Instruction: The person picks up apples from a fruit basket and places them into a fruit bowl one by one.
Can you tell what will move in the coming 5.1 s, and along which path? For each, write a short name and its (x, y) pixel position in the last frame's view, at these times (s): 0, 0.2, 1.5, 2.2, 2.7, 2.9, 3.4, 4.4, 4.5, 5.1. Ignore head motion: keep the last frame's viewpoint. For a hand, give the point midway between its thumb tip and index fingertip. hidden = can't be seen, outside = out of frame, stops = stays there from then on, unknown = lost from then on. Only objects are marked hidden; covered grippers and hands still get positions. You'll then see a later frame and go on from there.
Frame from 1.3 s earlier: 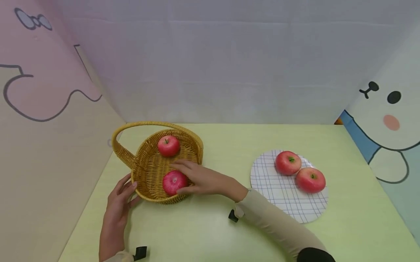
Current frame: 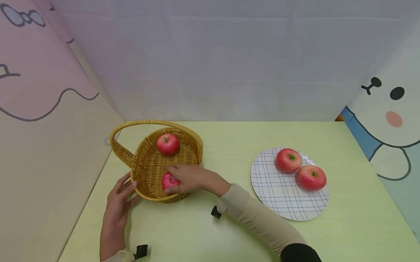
deep pink-red apple: (172, 183) (171, 182) (171, 172) (198, 173) (219, 170) (228, 167) (247, 167) (265, 172) stops
right hand: (163, 179) (163, 180) (163, 170) (188, 173) (211, 168) (221, 163) (243, 161) (261, 165) stops

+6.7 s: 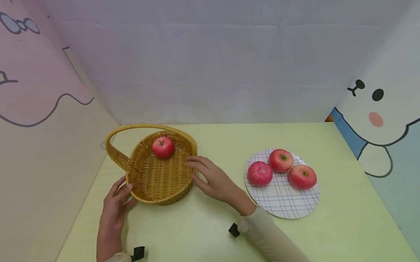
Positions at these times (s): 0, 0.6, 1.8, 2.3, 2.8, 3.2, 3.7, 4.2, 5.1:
red apple with green stem: (163, 147) (163, 147) (162, 147) (162, 147) (162, 147) (162, 146) (162, 145) (160, 149) (159, 162)
right hand: (187, 171) (165, 152) (162, 146) (160, 145) (160, 146) (160, 146) (159, 146) (158, 148) (159, 163)

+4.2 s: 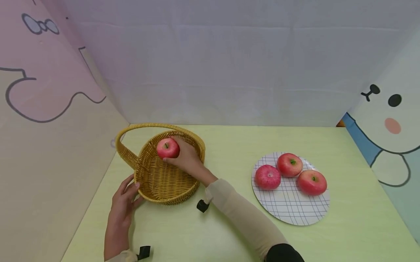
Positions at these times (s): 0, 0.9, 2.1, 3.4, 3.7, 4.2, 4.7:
red apple with green stem: (168, 149) (167, 162) (206, 174) (267, 175) (280, 178) (291, 186) (293, 192)
right hand: (166, 148) (166, 162) (206, 174) (268, 176) (282, 181) (293, 188) (294, 194)

